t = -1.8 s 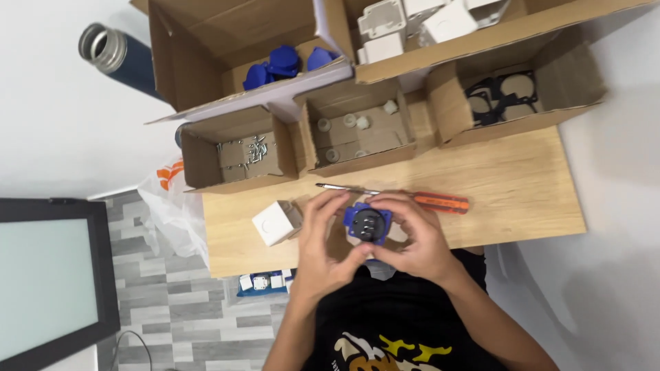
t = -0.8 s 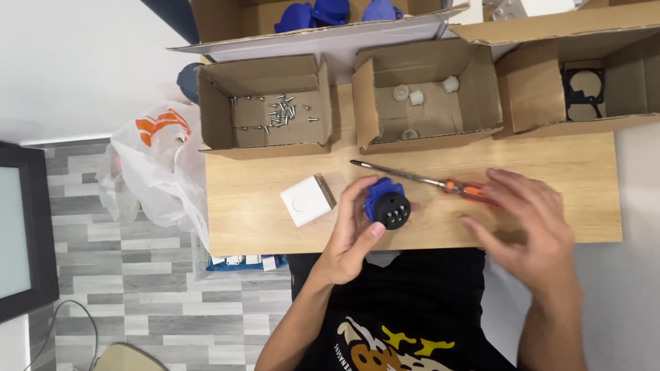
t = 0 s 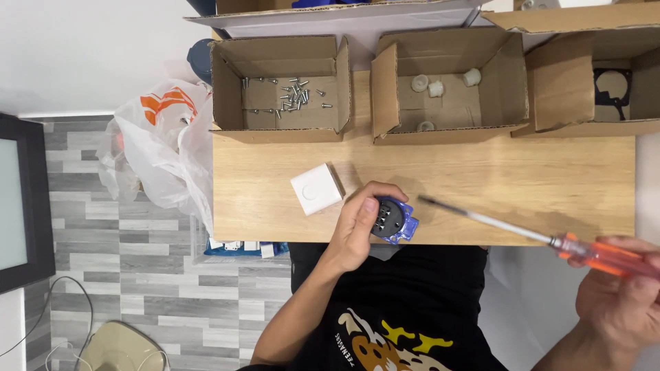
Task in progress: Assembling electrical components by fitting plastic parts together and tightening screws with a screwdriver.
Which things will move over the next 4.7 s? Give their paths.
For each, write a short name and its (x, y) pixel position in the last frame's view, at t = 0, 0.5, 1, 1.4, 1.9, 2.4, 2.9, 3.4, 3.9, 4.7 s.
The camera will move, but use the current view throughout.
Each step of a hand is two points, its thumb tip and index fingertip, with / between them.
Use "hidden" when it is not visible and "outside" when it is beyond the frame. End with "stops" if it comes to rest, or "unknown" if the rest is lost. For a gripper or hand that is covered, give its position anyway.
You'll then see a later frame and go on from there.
blue flip-lid socket with black back: (393, 220) (398, 224) (401, 226) (401, 227) (400, 229) (402, 230) (402, 228) (404, 226) stops
orange-handled screwdriver: (562, 245) (551, 269) (552, 266) (550, 263) (543, 268) (541, 268) (543, 274) (576, 281) (536, 274) (530, 267)
left hand: (373, 198)/(403, 201) (384, 208)/(407, 204) (395, 224)/(409, 205) (434, 241)/(415, 208) (431, 239)/(417, 213) (430, 239)/(418, 213) (425, 234)/(417, 214) (435, 240)/(419, 210) (430, 244)/(416, 209) (430, 246)/(418, 209)
right hand: (646, 277)/(648, 256) (646, 300)/(640, 279) (645, 292)/(636, 266) (645, 284)/(624, 258) (582, 284)/(573, 266) (588, 279)/(564, 272) (592, 290)/(573, 272) (626, 296)/(592, 291) (586, 292)/(555, 280) (578, 277)/(564, 273)

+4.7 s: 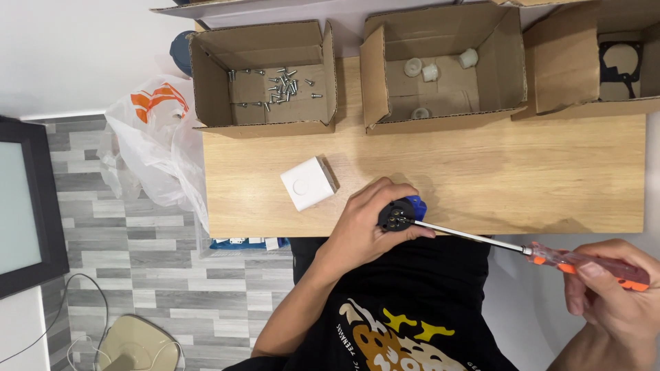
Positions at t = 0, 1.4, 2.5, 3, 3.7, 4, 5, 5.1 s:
blue flip-lid socket with black back: (402, 213) (401, 213) (395, 212) (403, 206) (422, 225) (419, 236) (403, 237) (402, 238)
orange-handled screwdriver: (537, 254) (545, 262) (547, 209) (448, 186) stops
left hand: (431, 237)/(417, 198) (417, 230)/(412, 196) (404, 235)/(398, 181) (377, 221)/(391, 178) (414, 241)/(418, 212) (420, 261)/(408, 204) (405, 263)/(375, 227) (404, 266)/(373, 229)
right hand: (589, 263)/(574, 259) (592, 273)/(558, 276) (584, 229)/(586, 227) (471, 201)/(483, 183) (420, 247)/(441, 199) (431, 258)/(437, 217) (486, 231)/(459, 211) (487, 231)/(456, 212)

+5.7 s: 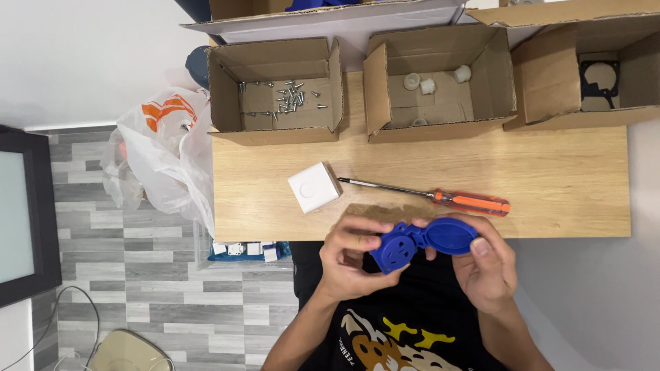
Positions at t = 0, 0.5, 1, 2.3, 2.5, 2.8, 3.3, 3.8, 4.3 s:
blue flip-lid socket with black back: (399, 248) (407, 244) (421, 263) (333, 19) (329, 28) outside outside hidden hidden
white plastic housing box: (315, 188) (315, 188) (315, 188) (315, 188) (315, 188) (315, 188) (315, 188) (315, 188) (358, 225)
left hand: (404, 272)/(375, 243) (412, 260)/(388, 244) (420, 285)/(403, 253) (263, 61)/outside (313, 94)/outside (311, 27)/outside outside (322, 218)/(280, 155) (352, 247)/(348, 221)
right hand: (476, 243)/(447, 223) (433, 273)/(433, 227) (434, 281)/(454, 225) (415, 226)/(414, 206) (419, 223)/(415, 209) (421, 224)/(415, 215) (422, 232)/(418, 234) (408, 234)/(408, 230) (386, 245)/(385, 195)

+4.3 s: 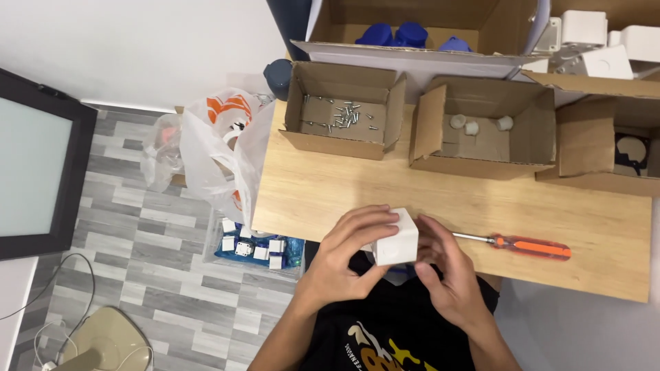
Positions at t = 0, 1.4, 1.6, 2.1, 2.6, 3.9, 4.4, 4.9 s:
white plastic housing box: (395, 238) (424, 255) (422, 254) (434, 250) (426, 222) (433, 222) (433, 229) (431, 234)
left hand: (392, 253)/(396, 228) (410, 283)/(410, 226) (411, 274)/(411, 220) (418, 274)/(419, 216) (413, 232)/(415, 188) (422, 252)/(423, 204) (422, 245)/(422, 197) (432, 256)/(421, 202)
right hand: (418, 262)/(422, 217) (444, 281)/(438, 230) (442, 283)/(439, 231) (427, 277)/(448, 222) (446, 251)/(457, 198) (448, 254)/(463, 213) (443, 267)/(464, 204) (443, 275)/(452, 202)

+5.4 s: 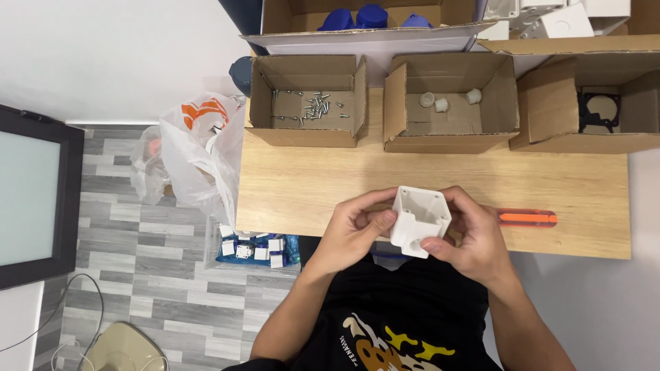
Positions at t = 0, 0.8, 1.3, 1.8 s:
white plastic housing box: (420, 221) (411, 221) (401, 224) (410, 223)
left hand: (396, 215)/(403, 191) (385, 232)/(400, 183) (382, 232)/(397, 185) (386, 241)/(383, 209)
right hand: (421, 242)/(429, 205) (407, 245)/(433, 190) (405, 243)/(424, 199) (425, 233)/(425, 211)

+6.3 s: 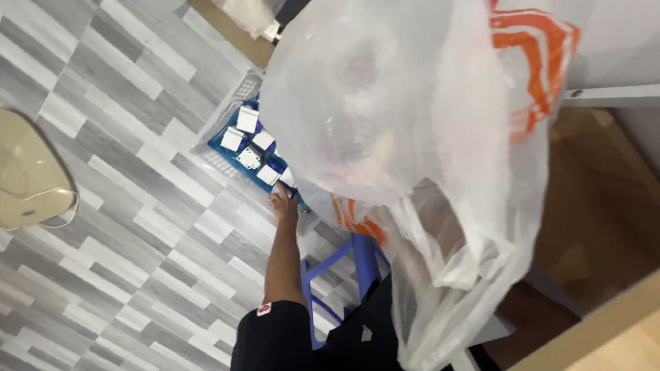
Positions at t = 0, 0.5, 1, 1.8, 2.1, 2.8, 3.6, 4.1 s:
assembled white housing with blue lid: (282, 190) (293, 206) outside outside outside outside outside outside
left hand: (298, 200)/(295, 191) (313, 226)/(307, 199) outside outside outside outside outside outside

